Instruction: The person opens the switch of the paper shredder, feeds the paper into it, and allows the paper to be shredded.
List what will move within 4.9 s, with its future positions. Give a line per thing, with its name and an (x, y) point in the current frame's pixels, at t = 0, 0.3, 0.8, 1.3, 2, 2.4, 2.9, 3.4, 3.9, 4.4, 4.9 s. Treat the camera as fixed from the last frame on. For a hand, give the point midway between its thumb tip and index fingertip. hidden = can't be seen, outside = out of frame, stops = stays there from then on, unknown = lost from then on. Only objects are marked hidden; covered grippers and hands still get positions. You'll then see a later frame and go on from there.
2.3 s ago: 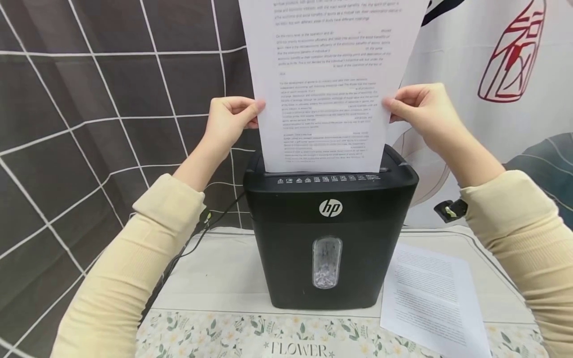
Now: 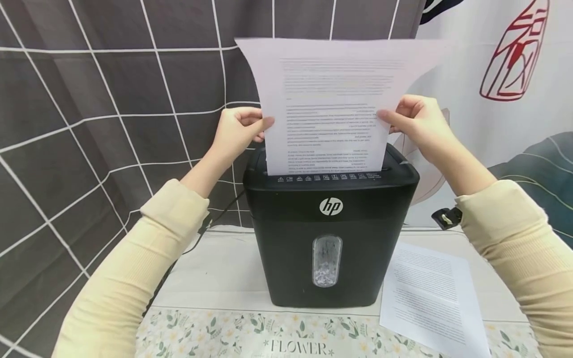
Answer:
printed white paper sheet: (329, 103) (336, 99) (340, 103) (338, 118) (336, 133) (335, 141) (334, 152) (331, 166) (331, 166) hidden hidden
left hand: (275, 118) (280, 106) (284, 118) (287, 128) (291, 137) (289, 140) (290, 141) (292, 142) (288, 140) (285, 134) (276, 128)
right hand: (381, 112) (378, 105) (376, 113) (378, 118) (378, 125) (378, 130) (379, 136) (379, 136) (380, 136) (384, 134) (386, 138)

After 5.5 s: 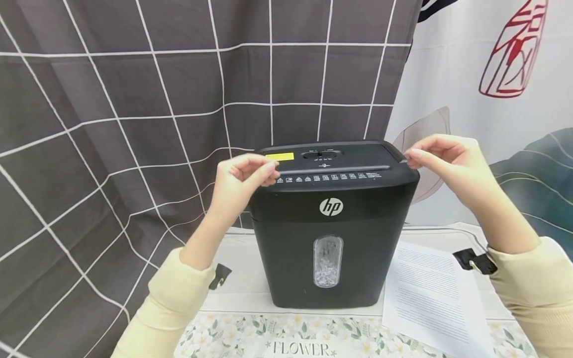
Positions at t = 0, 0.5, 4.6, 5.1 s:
printed white paper sheet: (432, 296) (432, 296) (453, 283) (450, 268)
left hand: (279, 169) (320, 265) (422, 309) (411, 309)
right hand: (415, 156) (455, 186) unknown

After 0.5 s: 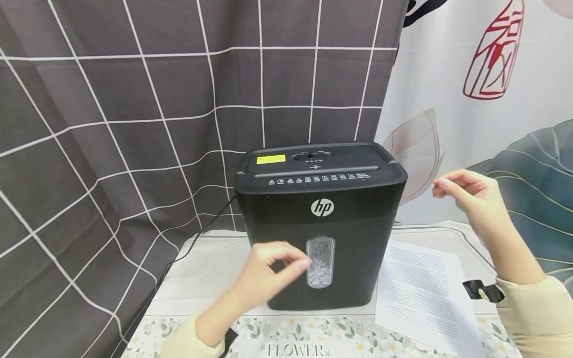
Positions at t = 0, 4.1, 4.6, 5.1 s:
printed white paper sheet: (423, 294) (441, 279) (438, 264) (416, 258)
left hand: (312, 264) (413, 305) (402, 306) (378, 278)

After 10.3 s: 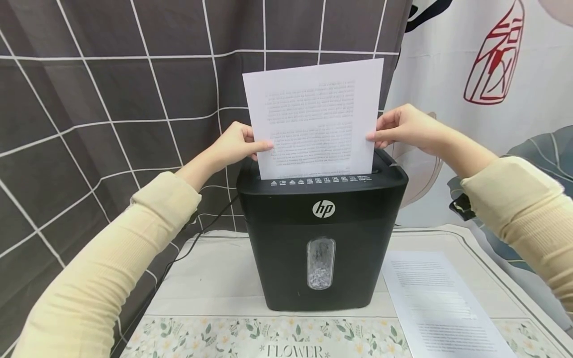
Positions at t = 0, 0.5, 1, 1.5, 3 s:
printed white paper sheet: (314, 121) (313, 133) (314, 144) (314, 152) hidden

